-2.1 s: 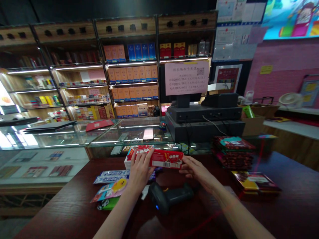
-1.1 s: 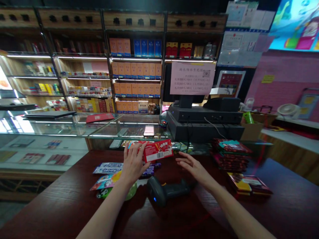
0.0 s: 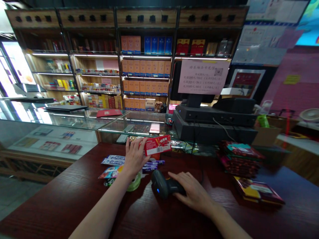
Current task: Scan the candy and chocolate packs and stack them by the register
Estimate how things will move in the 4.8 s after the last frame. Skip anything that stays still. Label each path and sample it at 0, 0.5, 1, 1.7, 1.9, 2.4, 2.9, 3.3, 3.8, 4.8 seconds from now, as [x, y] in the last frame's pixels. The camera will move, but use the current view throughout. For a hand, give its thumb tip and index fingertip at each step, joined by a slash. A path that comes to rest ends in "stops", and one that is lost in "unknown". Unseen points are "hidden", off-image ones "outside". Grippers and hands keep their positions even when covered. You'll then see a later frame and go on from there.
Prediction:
red candy pack: [156, 145] [155, 145] [155, 145] [155, 145] [155, 145] [156, 145] [163, 148] [169, 153] [173, 156] [194, 155]
black handheld barcode scanner: [168, 185] [178, 173] [180, 174] [178, 178] [175, 187] [172, 192] [174, 192] stops
left hand: [148, 153]/[147, 138] [148, 153]/[147, 138] [147, 153]/[146, 138] [147, 153]/[146, 138] [147, 153]/[146, 138] [148, 152]/[147, 138] [154, 154]/[154, 139] [156, 156]/[160, 143] [157, 155]/[163, 145] [178, 161]/[180, 148]
right hand: [176, 192]/[168, 174] [184, 182]/[179, 167] [185, 183]/[180, 170] [184, 188]/[178, 172] [182, 197]/[174, 175] [179, 209]/[170, 181] [193, 159]/[187, 157] [193, 148]/[184, 153] [192, 154]/[187, 159] [208, 172]/[209, 153]

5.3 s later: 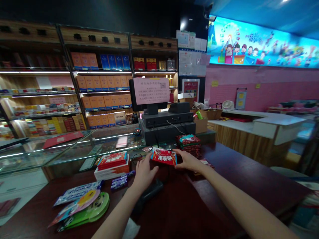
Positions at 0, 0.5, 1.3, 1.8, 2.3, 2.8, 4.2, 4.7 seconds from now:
red candy pack: [163, 157] [169, 159] [194, 159] [201, 163] stops
left hand: [154, 167]/[153, 153] [164, 175]/[160, 158] [191, 179]/[185, 159] [200, 184]/[194, 163] [200, 184]/[193, 164] [192, 180]/[187, 161] [103, 168]/[101, 158] [102, 169]/[100, 157]
right hand: [176, 168]/[173, 150] [182, 168]/[175, 151] [209, 166]/[198, 147] [214, 169]/[202, 150] [216, 169]/[203, 151] [210, 165]/[201, 149] [139, 168]/[133, 156] [125, 164]/[125, 148]

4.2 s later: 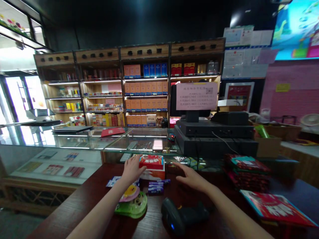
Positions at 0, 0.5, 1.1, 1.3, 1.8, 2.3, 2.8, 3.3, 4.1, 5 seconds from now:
red candy pack: [151, 161] [151, 161] [151, 161] [153, 160] [173, 164] [177, 169] [175, 171] [166, 166] [157, 162] [156, 162]
black handheld barcode scanner: [182, 216] [182, 216] [182, 216] [182, 216] [182, 216] [182, 216] [182, 216] [182, 216] [181, 216] [188, 194]
left hand: [144, 167]/[142, 156] [142, 167]/[140, 155] [142, 168]/[142, 155] [144, 167]/[144, 153] [161, 172]/[159, 156] [162, 175]/[165, 159] [164, 175]/[165, 159] [157, 174]/[156, 157] [151, 172]/[147, 156] [150, 172]/[146, 156]
right hand: [178, 178]/[171, 163] [162, 169]/[163, 152] [161, 167]/[164, 150] [164, 167]/[168, 150] [190, 171]/[191, 160] [194, 168]/[191, 171] [193, 168]/[191, 171] [190, 179]/[186, 174] [193, 227]/[177, 198] [195, 204]/[188, 177]

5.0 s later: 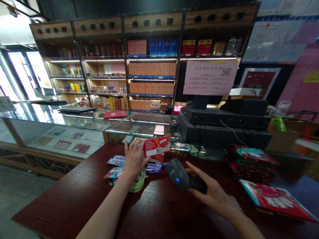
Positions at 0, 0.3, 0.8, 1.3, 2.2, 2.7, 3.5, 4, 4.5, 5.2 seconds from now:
red candy pack: [156, 146] [156, 147] [156, 147] [155, 147] [167, 152] [176, 158] [182, 153] [200, 156] [242, 177] [264, 192]
black handheld barcode scanner: [185, 179] [184, 180] [184, 180] [173, 195] stops
left hand: [148, 155]/[145, 139] [148, 155]/[146, 140] [148, 154]/[146, 140] [148, 154]/[146, 139] [157, 157]/[159, 143] [165, 160]/[170, 148] [168, 158]/[170, 144] [183, 169]/[183, 152] [226, 208]/[234, 192] [261, 235]/[250, 187]
right hand: [191, 188]/[187, 163] [191, 189]/[187, 163] [190, 188]/[187, 163] [182, 206]/[171, 176] [197, 160]/[195, 157] [205, 156]/[197, 159] [205, 159]/[210, 153] [226, 177]/[239, 149] [287, 203]/[290, 164] outside/[301, 175]

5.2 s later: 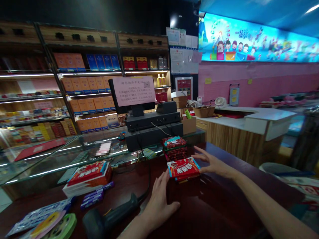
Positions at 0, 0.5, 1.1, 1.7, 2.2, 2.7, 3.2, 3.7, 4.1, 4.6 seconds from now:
red candy pack: [88, 173] [88, 173] [88, 173] [88, 173] [88, 173] [88, 173] [89, 172] [89, 173] [106, 170] [114, 173]
left hand: [174, 206]/[169, 171] [178, 209]/[173, 173] [178, 209]/[171, 172] [131, 188]/[136, 174] [88, 188]/[93, 176] [72, 185]/[74, 176] [74, 184]/[72, 171] [75, 186]/[73, 169] [89, 188]/[88, 168] [93, 187]/[93, 171]
right hand: [198, 171]/[194, 146] [201, 170]/[194, 148] [201, 166]/[194, 147] [158, 174]/[155, 166] [122, 182]/[118, 174] [103, 178]/[101, 165] [99, 176]/[104, 157] [100, 176]/[108, 155] [118, 178]/[125, 154] [125, 180]/[134, 155]

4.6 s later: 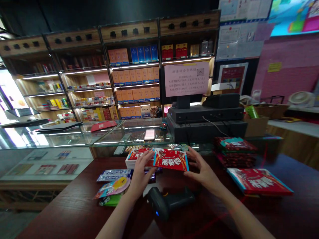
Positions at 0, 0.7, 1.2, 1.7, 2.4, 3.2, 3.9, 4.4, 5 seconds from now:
red candy pack: [171, 160] [170, 164] [168, 165] [157, 157] [149, 156] [147, 155] [146, 155] [147, 156] [160, 161]
black handheld barcode scanner: [168, 202] [168, 202] [168, 202] [168, 202] [165, 200] [172, 179] [169, 188] [162, 203] [164, 204]
left hand: [154, 167]/[153, 154] [155, 169]/[156, 152] [155, 169]/[156, 153] [147, 166]/[145, 150] [139, 165]/[138, 149] [138, 165]/[136, 149] [137, 165]/[136, 149] [138, 164]/[136, 149] [147, 167]/[147, 153]
right hand: [185, 171]/[189, 147] [186, 159]/[182, 164] [184, 160]/[181, 163] [179, 196]/[173, 172] [178, 207]/[162, 179] [181, 188]/[174, 160] [180, 197]/[170, 166] [175, 218]/[160, 182] [184, 158]/[181, 157]

